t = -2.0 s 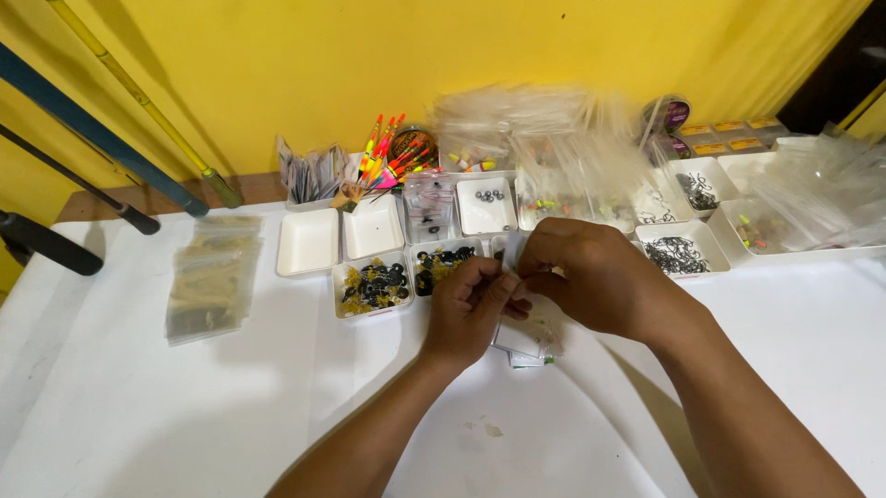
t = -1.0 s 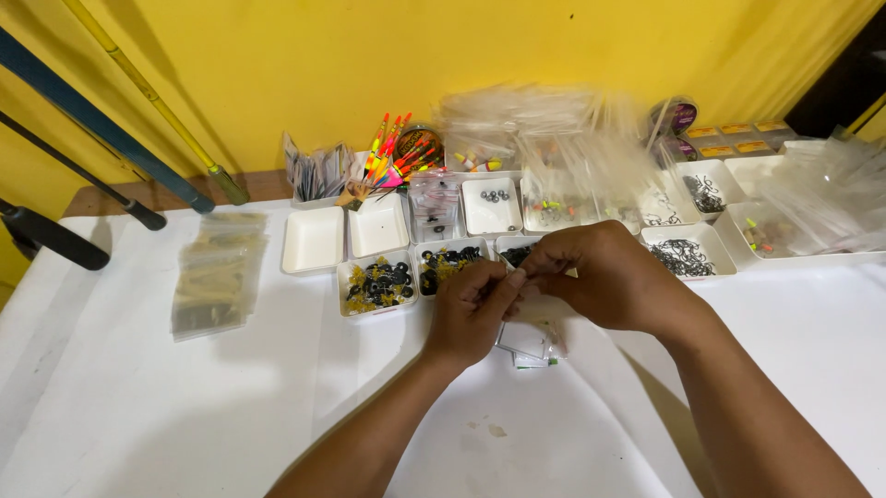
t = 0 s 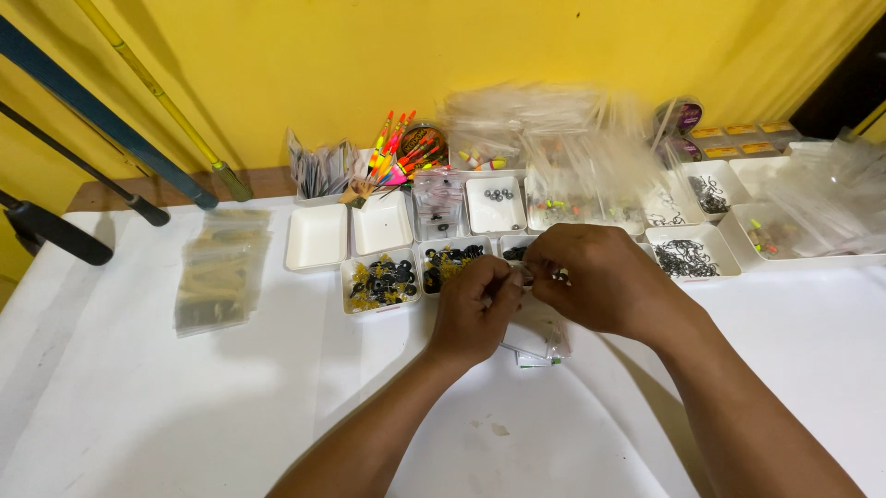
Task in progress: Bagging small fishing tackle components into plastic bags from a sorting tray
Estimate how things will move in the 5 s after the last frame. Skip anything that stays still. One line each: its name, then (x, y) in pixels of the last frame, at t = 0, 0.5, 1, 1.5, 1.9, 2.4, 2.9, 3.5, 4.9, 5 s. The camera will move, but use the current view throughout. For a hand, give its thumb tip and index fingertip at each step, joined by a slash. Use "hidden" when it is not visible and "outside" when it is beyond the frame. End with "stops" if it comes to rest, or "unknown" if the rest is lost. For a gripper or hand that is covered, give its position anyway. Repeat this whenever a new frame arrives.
small clear zip bag with white card: (521, 275) (507, 273) (511, 280) (514, 279) (519, 268) (524, 254) (514, 272) (517, 282) (488, 263) (490, 262)
left hand: (514, 276)/(514, 288) (501, 274)/(502, 290) (508, 276)/(509, 297) (513, 277)/(513, 303) (505, 282)/(507, 305) (533, 285)/(516, 255) (529, 277)/(518, 242) (528, 279)/(522, 254) (507, 262)/(490, 233) (512, 263)/(493, 234)
right hand: (531, 277)/(544, 276) (528, 306)/(509, 267) (532, 287)/(512, 272) (536, 285)/(520, 276) (528, 289)/(513, 281) (553, 266)/(541, 240) (539, 279)/(518, 239) (538, 278)/(515, 243) (581, 266)/(569, 270) (576, 270)/(568, 271)

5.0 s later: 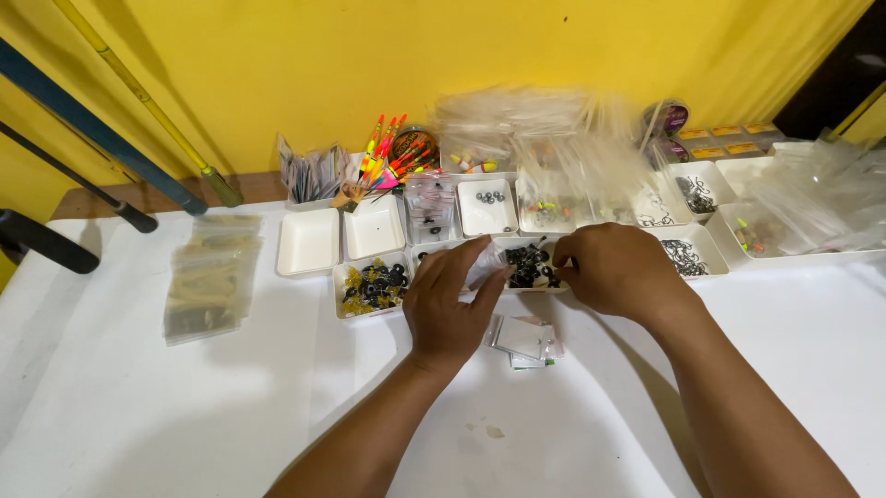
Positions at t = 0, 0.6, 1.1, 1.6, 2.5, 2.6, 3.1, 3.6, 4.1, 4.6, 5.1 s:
small clear zip bag with white card: (483, 266) (488, 267) (492, 269) (492, 270) (493, 268) (494, 268) (492, 268) (489, 269) (501, 282) (491, 265) (495, 269)
small black ring tackle piece: hidden hidden hidden (560, 220) (520, 241) (521, 242) (512, 250) (502, 258) (496, 259) (489, 260) (499, 260)
left hand: (505, 266)/(486, 238) (510, 268)/(491, 237) (513, 271)/(498, 240) (513, 272)/(497, 240) (512, 275)/(493, 245) (512, 275)/(492, 246) (509, 273)/(494, 245) (508, 270)/(491, 241) (516, 285)/(510, 256) (508, 274)/(490, 242) (509, 278)/(496, 239)
right hand: (569, 272)/(561, 273) (558, 271)/(550, 261) (569, 240)/(561, 230) (565, 232)/(560, 217) (532, 247)/(530, 234) (532, 249)/(529, 238) (521, 260)/(517, 238) (519, 266)/(507, 255) (523, 278)/(517, 234) (522, 264)/(520, 234) (518, 266)/(522, 268)

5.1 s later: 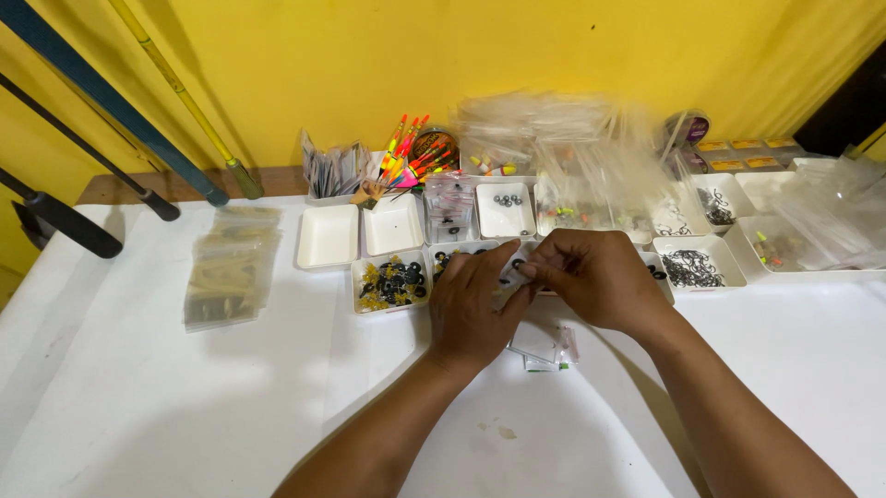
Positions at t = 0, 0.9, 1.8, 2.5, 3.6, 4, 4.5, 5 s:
small clear zip bag with white card: (514, 271) (456, 233) (448, 222) stops
small clear zip bag with white card: (537, 342) (537, 342) (537, 342) (541, 347) (522, 294) (516, 286) (497, 277) (504, 277)
small black ring tackle piece: (518, 263) (470, 230) (448, 219) (454, 224) stops
left hand: (527, 281)/(516, 241) (550, 342)/(521, 354) (552, 342)/(521, 350) (573, 377)/(561, 333) (552, 310)/(536, 268) (541, 296)/(525, 261) (527, 277)/(507, 249) (533, 283)/(512, 254)
right hand: (536, 270)/(539, 272) (494, 231)/(484, 227) (468, 228)/(448, 210) (564, 260)/(554, 234) (570, 282)/(558, 268) (587, 272)/(582, 260) (600, 273)/(595, 271) (577, 271)/(573, 267)

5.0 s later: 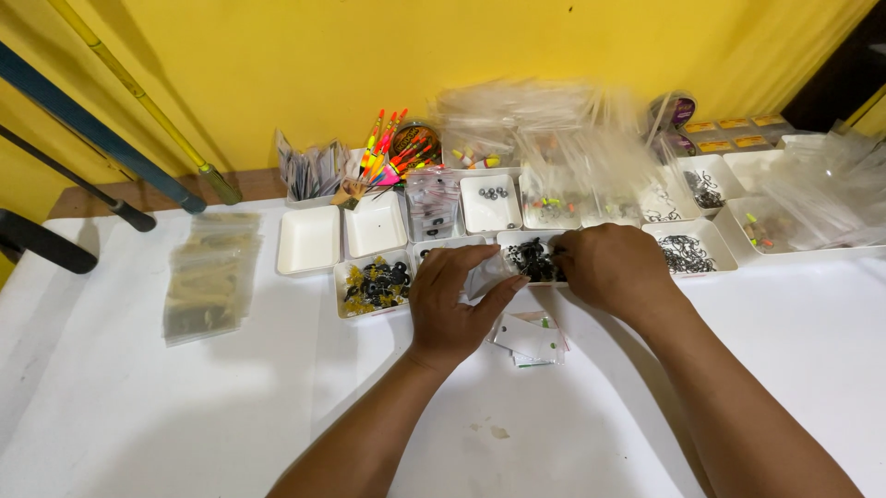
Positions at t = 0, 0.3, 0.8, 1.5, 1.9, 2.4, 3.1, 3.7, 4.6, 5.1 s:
small clear zip bag with white card: (489, 274) (493, 276) (495, 276) (487, 273) (488, 272) (496, 275) (496, 278) (507, 288) (507, 283) (493, 272)
small black ring tackle piece: hidden hidden (550, 235) (549, 238) (545, 244) (526, 259) hidden hidden (511, 276) (494, 265)
left hand: (519, 279)/(496, 249) (523, 279)/(500, 249) (523, 282)/(503, 251) (518, 276)/(493, 247) (522, 275)/(492, 250) (528, 281)/(499, 253) (526, 281)/(503, 253) (536, 290)/(521, 264) (536, 290)/(517, 260) (521, 281)/(498, 248)
right hand: (566, 262)/(563, 258) (569, 253)/(566, 250) (561, 240)/(557, 233) (564, 241)/(548, 234) (563, 250)/(559, 229) (544, 260)/(545, 246) (525, 276)/(522, 240) (524, 289)/(527, 239) (522, 284)/(513, 242) (521, 274)/(517, 250)

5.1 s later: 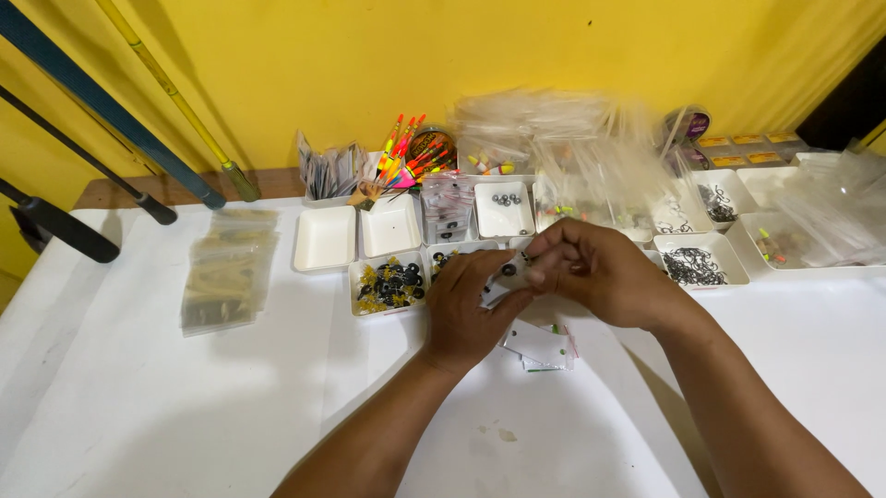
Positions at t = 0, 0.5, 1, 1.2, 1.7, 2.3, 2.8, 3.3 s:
small clear zip bag with white card: (507, 277) (530, 251) (456, 229) (446, 206) (437, 211) (450, 216) stops
small black ring tackle piece: (508, 270) (542, 244) hidden hidden hidden hidden hidden hidden
left hand: (535, 286)/(512, 253) (540, 304)/(502, 289) (579, 362)/(523, 354) (579, 365)/(523, 351) (576, 361)/(523, 348) (561, 335)/(528, 330) (570, 379)/(564, 329) (559, 359)/(551, 334)
right hand: (535, 280)/(531, 256) (558, 258)/(554, 250) (479, 232)/(473, 227) (465, 223)/(467, 224) (457, 228)/(457, 224) (479, 216)/(479, 194) (579, 255)/(583, 231) (582, 273)/(574, 251)

